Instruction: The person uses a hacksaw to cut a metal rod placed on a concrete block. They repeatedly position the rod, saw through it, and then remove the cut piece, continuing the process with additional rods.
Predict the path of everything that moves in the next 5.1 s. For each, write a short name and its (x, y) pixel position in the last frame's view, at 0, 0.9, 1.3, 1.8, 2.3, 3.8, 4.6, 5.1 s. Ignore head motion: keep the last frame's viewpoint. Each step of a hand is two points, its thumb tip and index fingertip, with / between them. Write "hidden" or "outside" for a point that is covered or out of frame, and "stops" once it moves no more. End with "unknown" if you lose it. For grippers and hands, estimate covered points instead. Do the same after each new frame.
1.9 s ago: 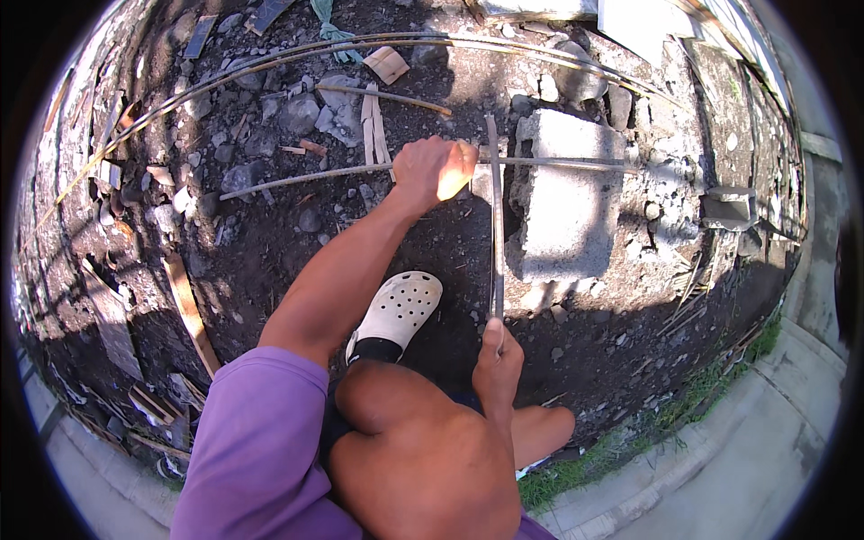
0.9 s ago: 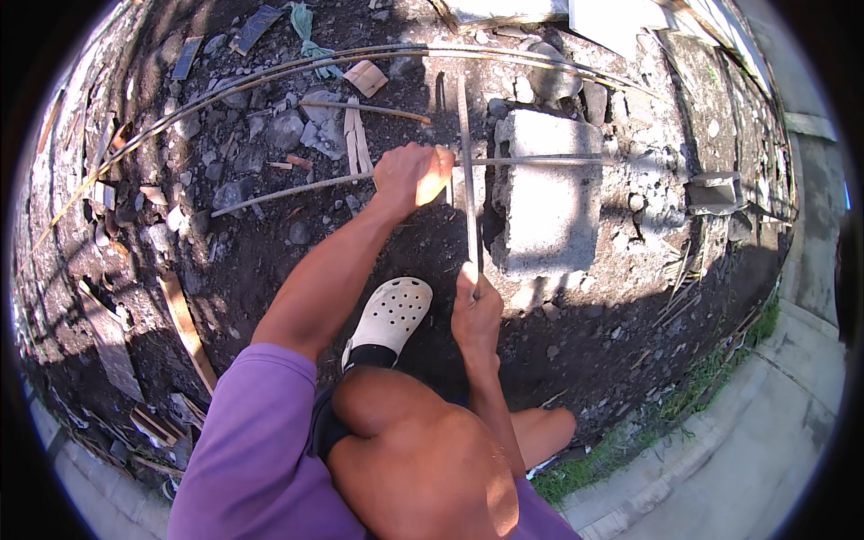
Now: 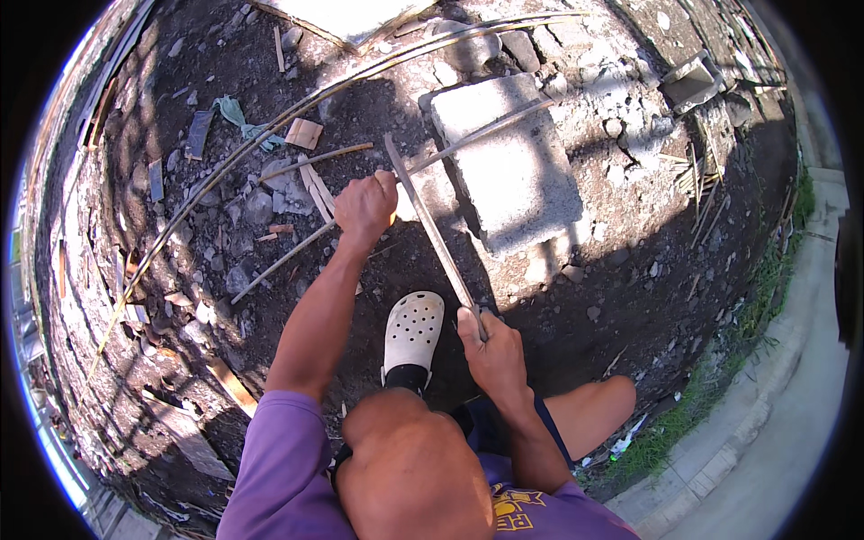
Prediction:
hacksaw: (435, 236) (442, 255) (437, 250) (440, 255) (435, 244) (441, 255) (438, 182) (420, 168)
grey metal rod: (385, 185) (386, 192) (387, 191) (387, 193) (385, 197) (385, 194) (383, 197) (377, 207)
left hand: (383, 173)/(376, 195) (383, 180)/(374, 203) (383, 180)/(374, 203) (382, 179)/(375, 202) (382, 182)/(376, 205) (385, 185)/(379, 207) (391, 186)/(386, 203) (404, 179)/(403, 198)
right hand: (456, 312)/(474, 335) (467, 331)/(485, 356) (466, 332)/(483, 354) (465, 335)/(480, 355) (463, 326)/(480, 343) (465, 330)/(480, 350) (486, 264)/(487, 307) (464, 246)/(465, 280)

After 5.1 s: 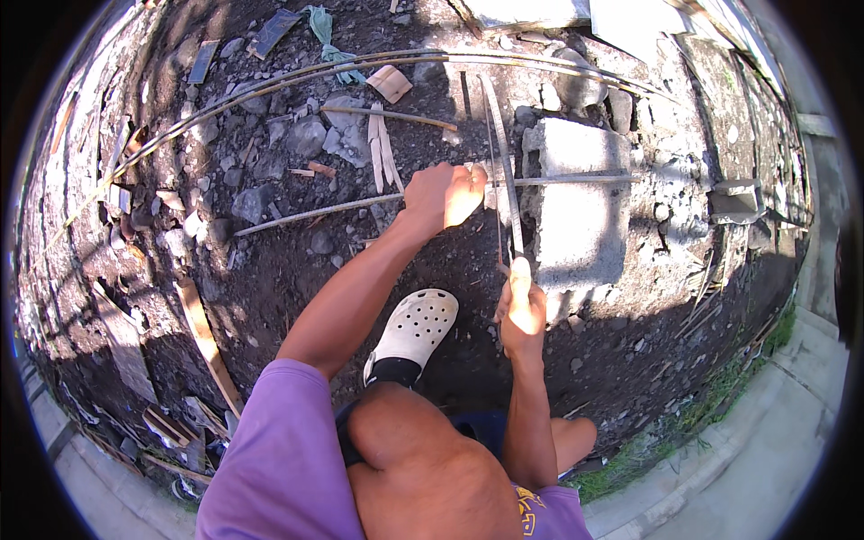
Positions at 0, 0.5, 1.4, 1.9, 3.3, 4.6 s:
hacksaw: (505, 175) (497, 211) (495, 215) (492, 203) (494, 236) (501, 237)
left hand: (476, 177)/(461, 192) (470, 192)/(462, 195) (470, 177)/(459, 191) (467, 178)/(454, 191) (462, 172)/(449, 188) (457, 165)/(446, 178)
right hand: (518, 268)/(500, 299) (502, 291)/(501, 325) (497, 304)/(495, 332) (496, 289)/(495, 319) (496, 319)/(492, 347) (509, 331)/(501, 353)

